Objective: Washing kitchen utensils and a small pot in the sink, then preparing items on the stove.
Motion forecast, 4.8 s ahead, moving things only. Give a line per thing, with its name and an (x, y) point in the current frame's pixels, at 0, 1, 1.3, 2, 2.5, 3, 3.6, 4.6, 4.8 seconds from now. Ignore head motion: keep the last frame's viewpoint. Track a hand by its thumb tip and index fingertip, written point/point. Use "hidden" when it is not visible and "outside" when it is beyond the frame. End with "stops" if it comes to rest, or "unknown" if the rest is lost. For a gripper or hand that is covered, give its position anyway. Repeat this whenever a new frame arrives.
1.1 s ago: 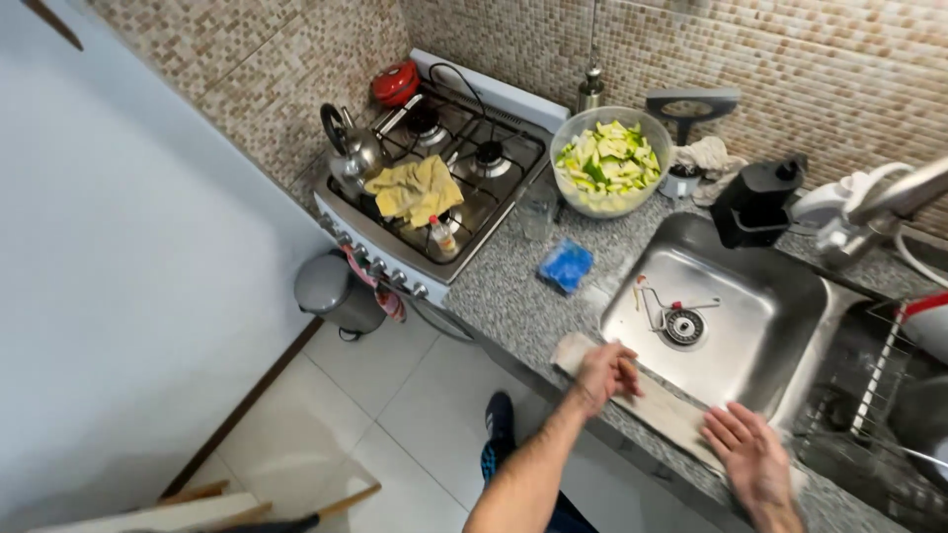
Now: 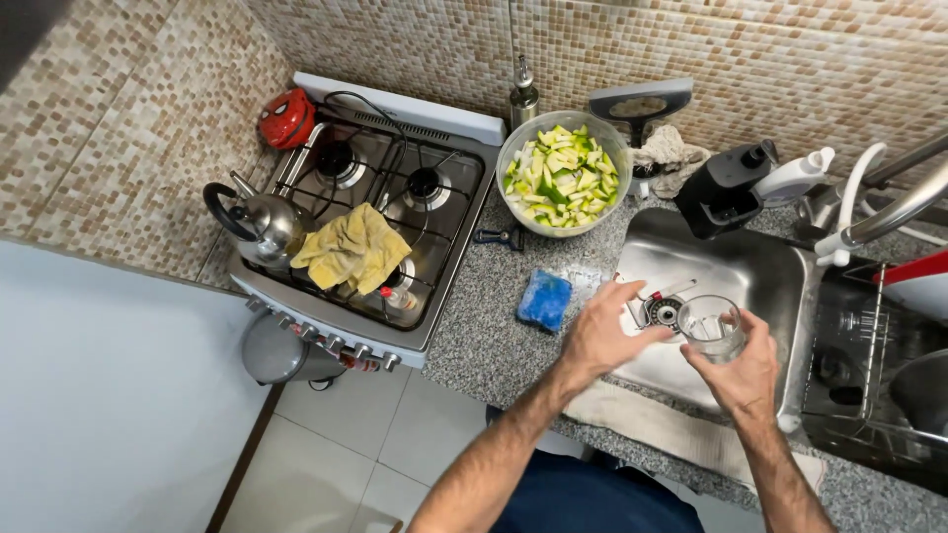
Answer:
plastic bowl of chopped zucchini: (563, 173) (472, 174) (411, 148) (403, 160) stops
dark blue vegetable peeler: (499, 237) (499, 237) (499, 237) (505, 238) (678, 270) (704, 317) (553, 180) (546, 157) (546, 157)
blue sponge: (544, 299) (544, 299) (544, 299) (544, 299) (544, 299) (544, 299) (544, 299) (754, 199) (768, 199)
left hand: (666, 333)/(640, 277) (432, 211)/(438, 214) (383, 198)/(392, 191) (493, 237)/(489, 228) (663, 278)/(655, 279) (695, 329)/(688, 329) (558, 201)/(544, 191) (778, 207)/(732, 188) (774, 219)/(731, 180)
right hand: (685, 353)/(740, 312) (709, 360)/(751, 351) (650, 334)/(677, 319) (610, 347)/(626, 327) (676, 411)/(691, 397) (713, 474)/(720, 463) (703, 463)/(710, 449) (725, 482)/(730, 466) (732, 479)/(736, 462)

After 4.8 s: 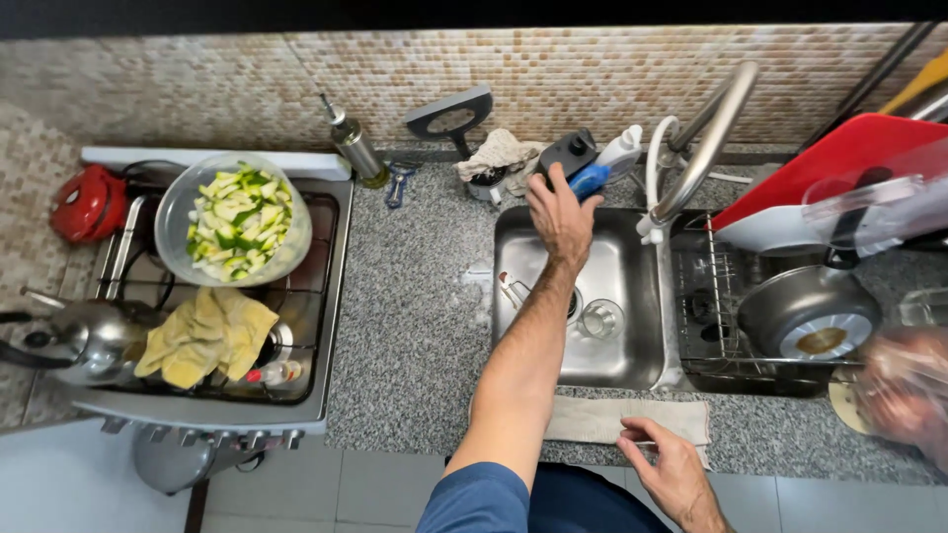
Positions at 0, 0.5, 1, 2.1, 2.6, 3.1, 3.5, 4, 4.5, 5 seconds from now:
blue sponge: (588, 181) (563, 179) stops
wire utensil with red piece: (517, 292) (517, 292) (530, 274) (519, 254) stops
small stick-like scrap: (507, 292) (507, 292) (507, 292) (501, 294) (521, 300) (188, 414) (219, 487) hidden hidden hidden
folded beige towel: (615, 420) (615, 420) (615, 420) (615, 420) (615, 420) hidden hidden hidden (507, 358) (559, 406)
left hand: (599, 196)/(554, 169) (529, 402)/(526, 399) (520, 419)/(517, 398) (530, 386)/(519, 381) (495, 394)/(492, 378) (219, 523)/(229, 506) outside outside (419, 376)/(422, 371) (508, 438)/(520, 428)
right hand: (622, 445)/(624, 427) (554, 304)/(555, 294) (553, 263)/(551, 254) (505, 289)/(504, 287) (529, 284)/(531, 282) (197, 394)/(189, 385) (216, 473)/(215, 474) (219, 488)/(218, 481) (514, 353)/(521, 349) (452, 201)/(466, 184)

